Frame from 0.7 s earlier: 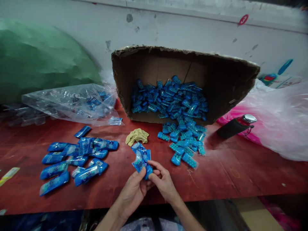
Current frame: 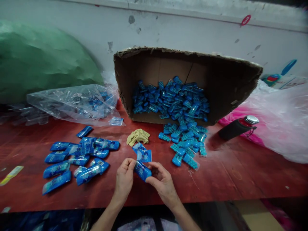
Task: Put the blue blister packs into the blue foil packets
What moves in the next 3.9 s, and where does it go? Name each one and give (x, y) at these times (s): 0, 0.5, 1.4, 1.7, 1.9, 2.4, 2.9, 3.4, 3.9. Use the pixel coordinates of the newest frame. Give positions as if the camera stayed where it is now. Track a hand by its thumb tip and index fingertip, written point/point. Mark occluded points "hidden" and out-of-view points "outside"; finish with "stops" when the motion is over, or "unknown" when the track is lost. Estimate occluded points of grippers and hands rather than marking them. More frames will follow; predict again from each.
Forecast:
blue foil packet: (142, 171) (142, 167) (145, 168) (120, 160) (105, 161) (54, 163) stops
blue foil packet: hidden hidden hidden hidden (144, 157) (144, 157) (143, 158) (143, 159) (140, 164)
right hand: (146, 179)/(147, 164) (146, 175)/(147, 161) (146, 178)/(147, 160) (148, 175)/(145, 160) (150, 158)/(148, 150) (140, 137)/(138, 129) (148, 156)/(146, 154) (148, 154)/(147, 155) (145, 162)/(144, 160)

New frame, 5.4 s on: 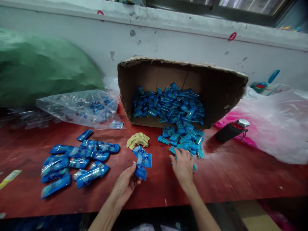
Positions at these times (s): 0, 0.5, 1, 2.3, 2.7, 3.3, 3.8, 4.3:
blue foil packet: (140, 172) (140, 167) (141, 167) (140, 169) (143, 172) (146, 179) stops
blue blister pack: (173, 151) (162, 160) (155, 170) (148, 173) (148, 175) (152, 186) (152, 183) (151, 181)
left hand: (138, 165)/(138, 170) (136, 165)/(138, 168) (137, 164)/(137, 167) (141, 164)/(141, 164) (145, 168)/(146, 169) (148, 177)/(152, 172) (149, 174)/(153, 174) (148, 172)/(151, 174)
right hand: (171, 156)/(171, 151) (167, 159)/(165, 156) (159, 167)/(158, 165) (151, 174)/(149, 168) (151, 179)/(150, 170) (150, 194)/(149, 168) (152, 187)/(149, 170) (149, 185)/(148, 171)

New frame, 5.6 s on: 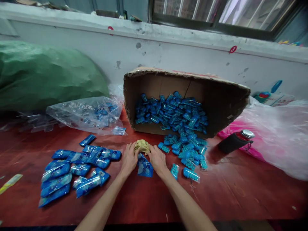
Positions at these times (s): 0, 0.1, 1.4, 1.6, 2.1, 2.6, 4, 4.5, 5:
blue foil packet: (145, 169) (145, 169) (139, 178) (139, 181) (139, 181) (132, 180) (142, 178) (142, 177) (142, 182)
blue blister pack: (174, 171) (174, 171) (174, 171) (174, 171) (174, 171) (174, 171) (167, 170) (153, 186) (151, 190)
left hand: (137, 151)/(138, 143) (137, 157)/(138, 149) (140, 179)/(141, 177) (140, 177)/(140, 179) (139, 174)/(139, 179) (135, 178)/(133, 180) (141, 177)/(140, 184) (138, 174)/(139, 181) (141, 176)/(142, 176)
right hand: (146, 154)/(147, 149) (146, 162)/(146, 156) (145, 181)/(144, 171) (143, 180)/(143, 181) (144, 175)/(145, 184) (149, 170)/(147, 171) (168, 173)/(168, 166) (155, 185)/(152, 176) (153, 185)/(151, 177)

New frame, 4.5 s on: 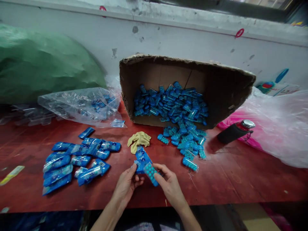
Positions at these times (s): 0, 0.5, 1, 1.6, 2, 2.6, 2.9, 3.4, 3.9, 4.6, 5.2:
blue foil packet: (141, 167) (141, 171) (143, 173) (143, 174) (143, 174) (144, 173) (143, 172) (142, 171) (88, 162) stops
blue blister pack: (152, 175) (150, 179) (148, 180) (147, 181) (149, 183) (150, 180) (149, 179) hidden hidden hidden hidden
blue foil packet: (144, 158) (144, 158) (144, 158) (144, 158) (144, 158) (144, 158) (144, 158) (144, 158) (144, 158) (139, 164) (135, 171)
left hand: (138, 164)/(138, 171) (141, 165)/(141, 166) (143, 170)/(145, 169) (145, 171)/(147, 171) (147, 177)/(152, 175) (149, 174)/(153, 174) (148, 172)/(153, 173) (146, 175)/(150, 174) (131, 141)/(127, 134) (134, 160)/(130, 155) (145, 170)/(145, 173)
right hand: (154, 173)/(151, 165) (152, 174)/(150, 166) (148, 184)/(146, 169) (144, 187)/(145, 170) (147, 196)/(145, 167) (149, 187)/(147, 166) (147, 184)/(148, 165) (144, 182)/(143, 167) (140, 142)/(143, 133) (147, 163)/(145, 162) (147, 168)/(148, 174)

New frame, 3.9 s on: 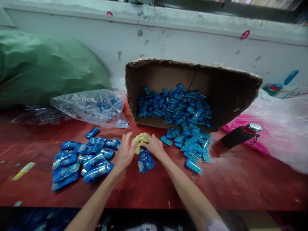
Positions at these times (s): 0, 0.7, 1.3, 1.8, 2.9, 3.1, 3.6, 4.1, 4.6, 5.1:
blue foil packet: (146, 165) (145, 165) (142, 171) (153, 171) (149, 174) (149, 173) (150, 173) (150, 172) (147, 168) (147, 168)
blue blister pack: (194, 167) (194, 167) (194, 167) (194, 167) (175, 161) (174, 161) (169, 161) (169, 160) (167, 166) (161, 175)
left hand: (135, 142)/(132, 135) (139, 161)/(134, 155) (149, 171)/(149, 174) (153, 170)/(150, 170) (147, 171)/(148, 176) (147, 171)/(148, 174) (149, 170)/(149, 170) (146, 171)/(146, 176) (143, 168)/(144, 171) (144, 167)/(143, 167)
right hand: (143, 143)/(147, 135) (151, 164)/(149, 164) (151, 170)/(152, 175) (153, 170)/(153, 173) (174, 162)/(175, 158) (172, 157)/(170, 153) (156, 170)/(156, 162) (165, 164)/(162, 156) (167, 163)/(167, 165) (160, 171)/(159, 169)

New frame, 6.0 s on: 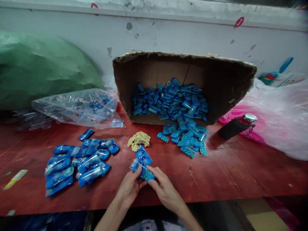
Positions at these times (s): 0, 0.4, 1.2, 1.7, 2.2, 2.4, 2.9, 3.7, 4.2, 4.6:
blue foil packet: (141, 170) (144, 168) (146, 172) (147, 169) (143, 169) (102, 157) (90, 149) stops
blue blister pack: (148, 176) (151, 175) (152, 182) (154, 175) hidden hidden hidden hidden hidden hidden
blue foil packet: (145, 158) (145, 158) (145, 158) (145, 158) (145, 158) (145, 158) (145, 158) (135, 161) (139, 163) (140, 163)
left hand: (143, 167)/(144, 167) (145, 166)/(148, 167) (150, 173)/(155, 172) (152, 171)/(157, 170) (148, 173)/(152, 172) (101, 162)/(112, 156) (137, 165)/(137, 158) (138, 165)/(135, 162) (144, 163)/(143, 166) (147, 160)/(146, 163)
right hand: (150, 181)/(145, 168) (152, 178)/(151, 166) (150, 189)/(150, 162) (156, 177)/(155, 161) (148, 181)/(146, 165) (147, 168)/(144, 156) (149, 153)/(147, 148) (146, 160)/(143, 161) (145, 161)/(146, 166) (148, 160)/(150, 166)

